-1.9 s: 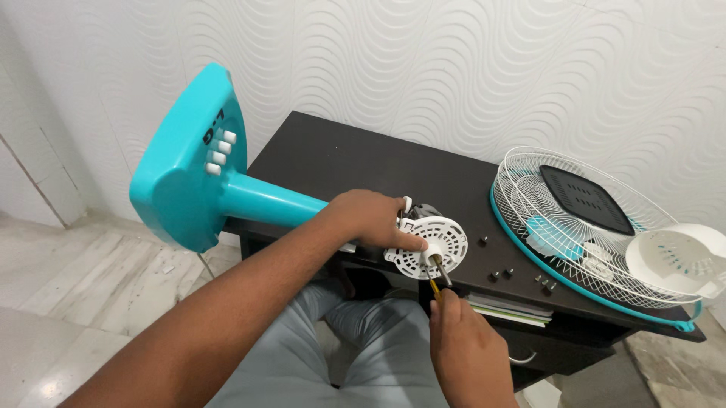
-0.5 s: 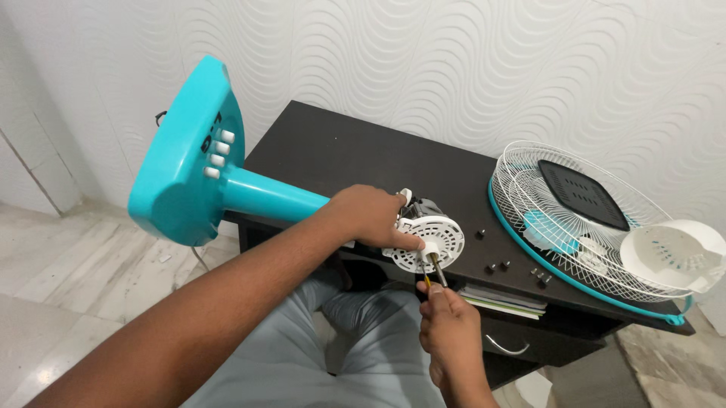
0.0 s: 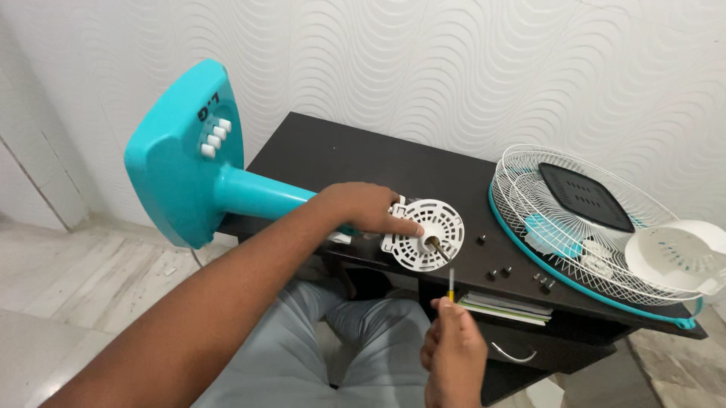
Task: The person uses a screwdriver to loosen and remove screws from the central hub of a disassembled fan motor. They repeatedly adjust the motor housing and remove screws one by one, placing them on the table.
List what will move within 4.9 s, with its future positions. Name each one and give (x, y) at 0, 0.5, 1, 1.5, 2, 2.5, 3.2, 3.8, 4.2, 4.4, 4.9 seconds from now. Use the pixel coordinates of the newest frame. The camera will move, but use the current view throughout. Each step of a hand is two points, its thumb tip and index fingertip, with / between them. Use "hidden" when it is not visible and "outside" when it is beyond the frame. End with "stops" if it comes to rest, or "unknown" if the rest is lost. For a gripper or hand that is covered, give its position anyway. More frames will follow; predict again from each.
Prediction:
yellow-handled screwdriver: (450, 295) (461, 253) (459, 261) (460, 268) (459, 284) (459, 282) (462, 282) (464, 254) stops
left hand: (418, 239)/(394, 222) (411, 232)/(370, 246) (416, 223)/(379, 244) (415, 231)/(382, 245) (411, 235)/(387, 235) (415, 226)/(392, 228) (418, 230)/(391, 233) (421, 226)/(388, 228) (420, 227)/(387, 231) (422, 230)/(390, 235) (419, 230)/(396, 231)
right hand: (445, 302)/(430, 309) (454, 255)/(444, 265) (448, 261)/(437, 273) (444, 266)/(437, 275) (442, 277)/(437, 284) (442, 277)/(435, 282) (444, 276)/(438, 286) (454, 255)/(441, 265) (456, 258)/(440, 268) stops

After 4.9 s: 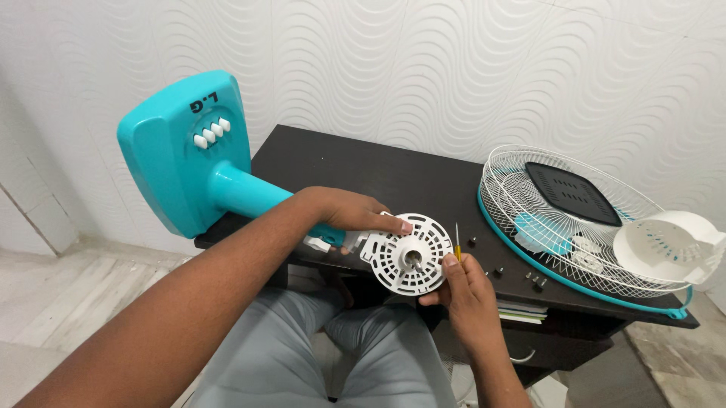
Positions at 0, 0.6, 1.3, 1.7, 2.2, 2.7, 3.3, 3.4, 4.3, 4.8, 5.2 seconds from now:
yellow-handled screwdriver: (458, 253) (458, 251) (462, 251) (461, 247) (465, 258) (445, 272) (438, 279) stops
left hand: (410, 229)/(389, 233) (411, 228)/(385, 226) (413, 225)/(382, 231) (414, 223)/(381, 235) (413, 227)/(376, 238) (411, 230)/(381, 235) (413, 230)/(377, 244) (416, 231)/(383, 236) (413, 226)/(369, 243) (410, 235)/(375, 240) (409, 237)/(376, 241)
right hand: (453, 254)/(436, 268) (451, 251)/(434, 264) (452, 250)/(441, 244) (453, 246)/(439, 244) (452, 250)/(443, 251) (400, 284)/(454, 229) (383, 290)/(474, 227) (388, 287)/(473, 229) (390, 283)/(459, 233) stops

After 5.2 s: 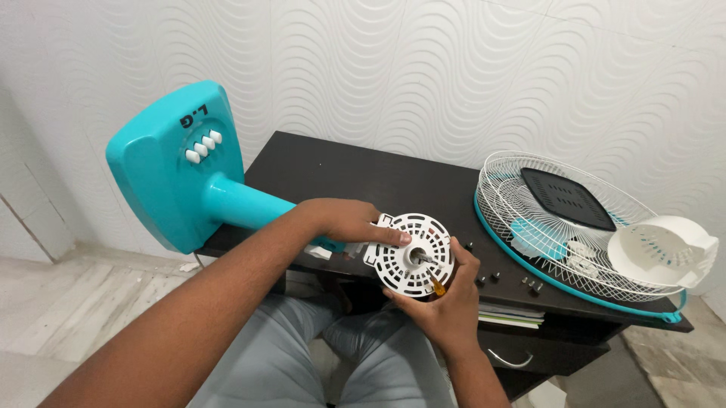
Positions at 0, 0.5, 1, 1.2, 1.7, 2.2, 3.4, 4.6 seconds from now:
yellow-handled screwdriver: (438, 288) (437, 290) (432, 292) (441, 302) (523, 332) (552, 316) (553, 288) (464, 288)
small metal screw: (532, 284) (532, 284) (532, 284) (532, 284) (532, 284) (532, 284) (535, 283) (437, 271)
right hand: (388, 290)/(452, 243) (386, 294)/(454, 247) (386, 299)/(456, 248) (394, 303)/(472, 248) (502, 303)/(513, 299) (535, 301)/(540, 294) (546, 290)/(547, 279) (443, 279)/(443, 263)

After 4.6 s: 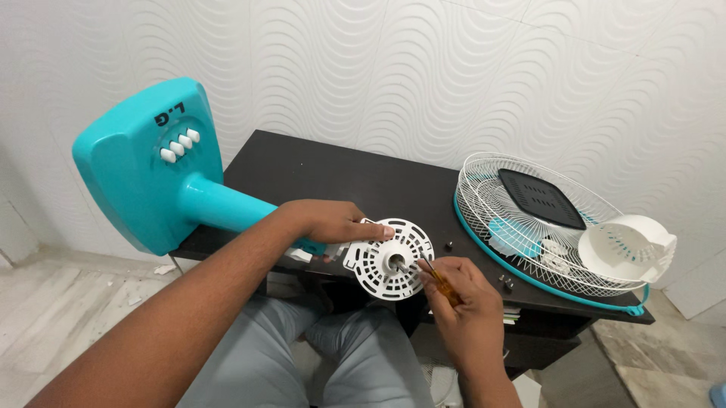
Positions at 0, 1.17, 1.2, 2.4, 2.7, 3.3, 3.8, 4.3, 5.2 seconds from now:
yellow-handled screwdriver: (445, 288) (427, 280) (428, 280) (441, 274) (444, 263) (443, 267) (436, 278) (433, 275) (428, 277)
left hand: (392, 234)/(355, 251) (394, 236)/(356, 248) (394, 236)/(356, 248) (393, 235)/(365, 240) (394, 234)/(364, 242) (395, 233)/(362, 248) (395, 234)/(370, 235) stops
right hand: (424, 279)/(425, 263) (414, 274)/(418, 264) (413, 274)/(417, 263) (414, 268)/(422, 264) (413, 260)/(435, 242) (411, 265)/(427, 250) (414, 271)/(420, 260) stops

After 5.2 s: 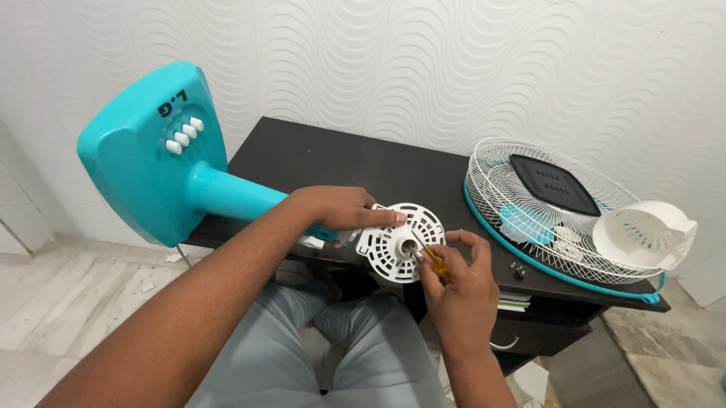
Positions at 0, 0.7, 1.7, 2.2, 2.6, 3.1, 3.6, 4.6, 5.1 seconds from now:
yellow-handled screwdriver: (438, 264) (462, 290) (454, 288) (452, 292) (457, 285) (461, 300) (455, 293) (454, 292) (449, 299)
right hand: (424, 258)/(434, 249) (449, 287)/(461, 273) (441, 289)/(451, 276) (436, 288)/(447, 275) (440, 278)/(453, 276) (447, 283)/(461, 294) (451, 291)/(461, 298) (448, 296)/(462, 285) (438, 297)/(458, 291)

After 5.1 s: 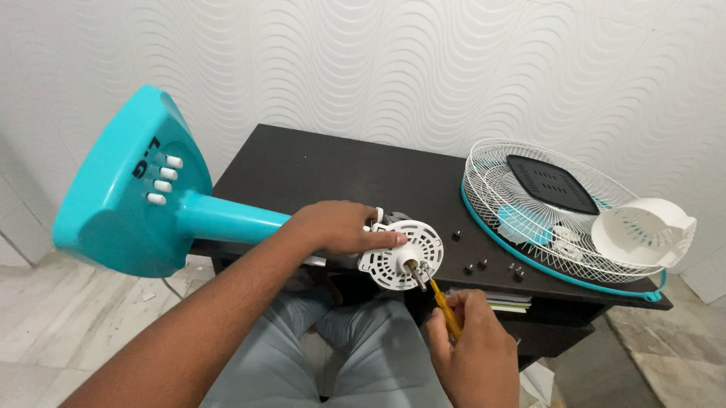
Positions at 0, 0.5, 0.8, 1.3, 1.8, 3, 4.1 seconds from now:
yellow-handled screwdriver: (446, 309) (446, 309) (457, 297) (471, 305) (561, 275) (548, 269) (530, 298)
left hand: (403, 245)/(375, 227) (402, 245)/(374, 228) (401, 244)/(374, 227) (397, 234)/(369, 224) (391, 226)/(367, 228) stops
right hand: (435, 308)/(455, 301) (440, 306)/(458, 301) (450, 301)/(462, 289) (473, 306)/(476, 301) (520, 288)/(535, 281) (522, 279)/(530, 270) (513, 290)/(517, 284)

